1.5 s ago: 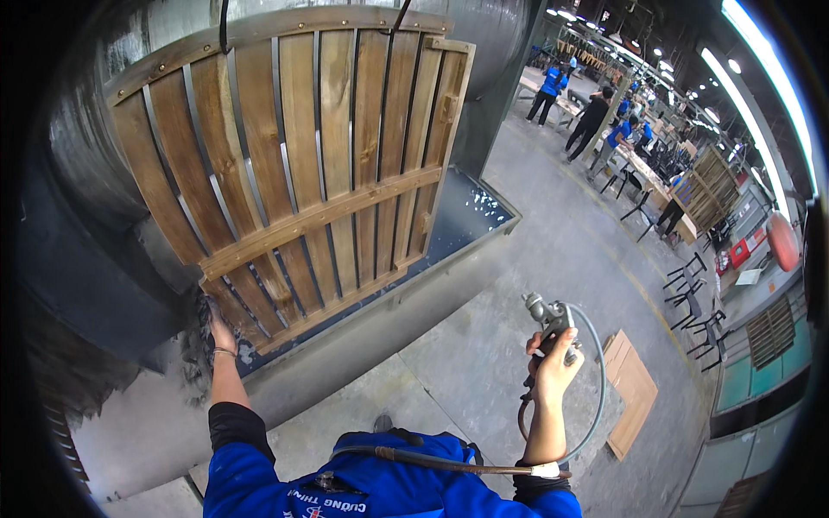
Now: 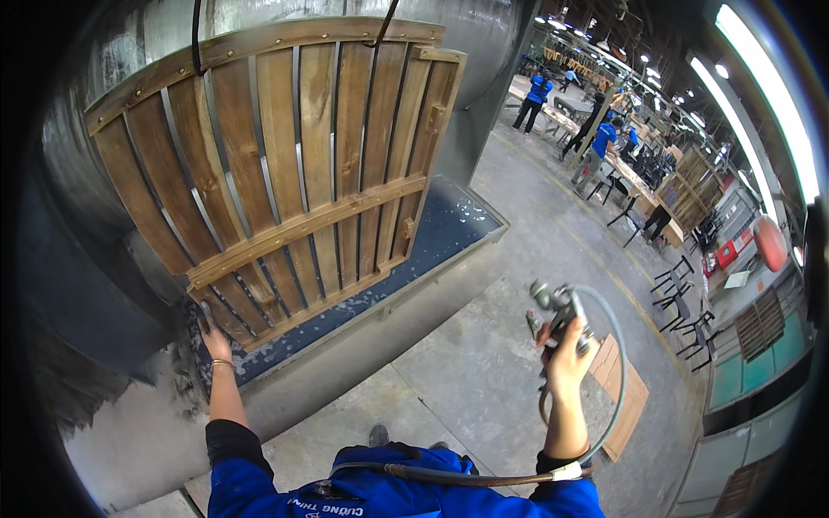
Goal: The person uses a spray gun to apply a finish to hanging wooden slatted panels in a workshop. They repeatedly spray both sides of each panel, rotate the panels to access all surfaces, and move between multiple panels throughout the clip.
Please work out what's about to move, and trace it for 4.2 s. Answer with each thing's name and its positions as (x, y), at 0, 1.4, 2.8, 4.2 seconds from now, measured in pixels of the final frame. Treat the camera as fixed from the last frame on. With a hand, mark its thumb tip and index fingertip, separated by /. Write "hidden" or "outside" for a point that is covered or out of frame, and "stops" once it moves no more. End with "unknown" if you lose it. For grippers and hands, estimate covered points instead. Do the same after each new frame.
metal spray gun with hose: (561, 311) (551, 401) (539, 323) (491, 386)
left hand: (204, 307)/(202, 309) (562, 406)/(577, 387) (386, 496)/(380, 497) (104, 251)/(121, 244)
right hand: (576, 312)/(555, 308) (540, 397)/(537, 398) (540, 331)/(530, 315) (492, 411)/(485, 378)

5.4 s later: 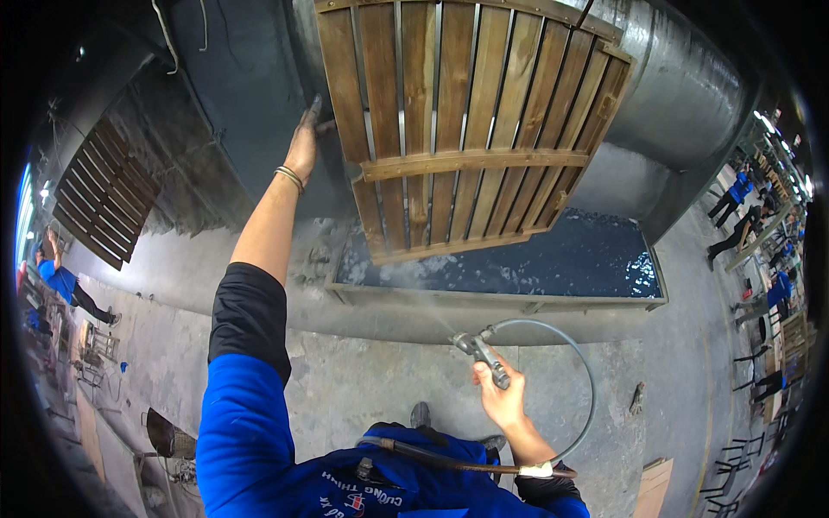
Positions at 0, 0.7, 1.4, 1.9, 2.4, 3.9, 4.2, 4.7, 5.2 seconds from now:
metal spray gun with hose: (482, 355) (506, 346) (592, 358) (630, 366) (748, 291) (619, 278) (490, 141) (175, 144) (196, 75)
wooden slatted panel: (460, 136) (460, 136) (468, 132) (466, 130) (467, 128) (445, 116) stops
left hand: (311, 103)/(321, 102) (313, 104)/(317, 104) (338, 100)/(326, 100) (333, 121)/(307, 112) (333, 126)/(320, 121) (378, 422)/(361, 422) (345, 388)/(333, 388) (332, 395)/(326, 396) (324, 401)/(320, 408)
right hand: (473, 365)/(481, 345) (508, 344)/(496, 362) (597, 362)/(579, 367) (638, 372)/(618, 361) (757, 324)/(743, 277) (612, 339)/(624, 240) (425, 354)/(492, 80) (193, 250)/(173, 113) (185, 117)/(210, 54)

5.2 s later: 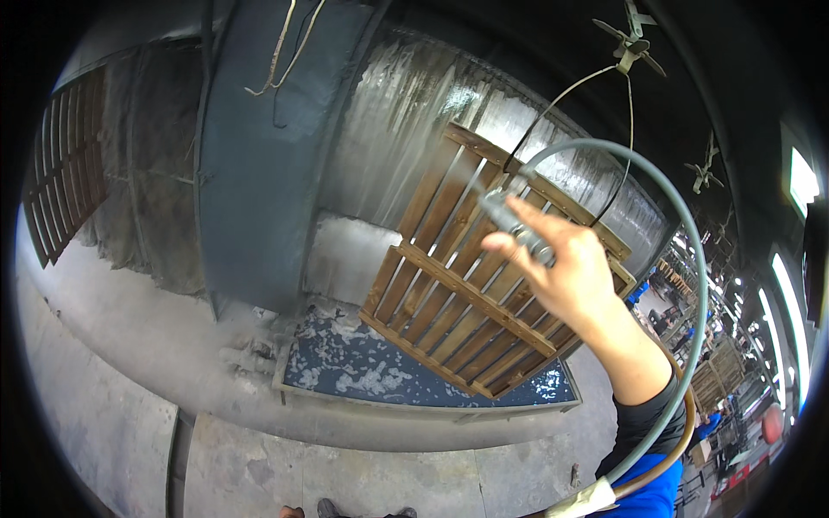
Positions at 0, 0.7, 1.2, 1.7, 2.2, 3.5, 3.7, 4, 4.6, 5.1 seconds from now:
metal spray gun with hose: (516, 223) (668, 403) (589, 445) (584, 471) (667, 437) (670, 346) (621, 351) (552, 402) (553, 380) (653, 308)
wooden slatted panel: (486, 269) (486, 269) (455, 267) (483, 289) (503, 309) (447, 241) (441, 241) (425, 240) stops
left hand: (301, 504)/(295, 511) (304, 393)/(298, 391) (312, 270)/(317, 272) (362, 379)/(363, 368) (471, 414)/(469, 399) (368, 314)/(344, 277) (360, 331)/(336, 294) (331, 475)/(302, 453) (340, 503)/(322, 501) outside
right hand: (495, 252)/(518, 208) (674, 412)/(657, 412) (600, 449)/(579, 454) (602, 472)/(578, 472) (686, 456)/(660, 425) (684, 361)/(654, 358) (630, 362)/(611, 366) (553, 400)/(547, 408) (552, 390)/(550, 372) (646, 356)/(640, 310)

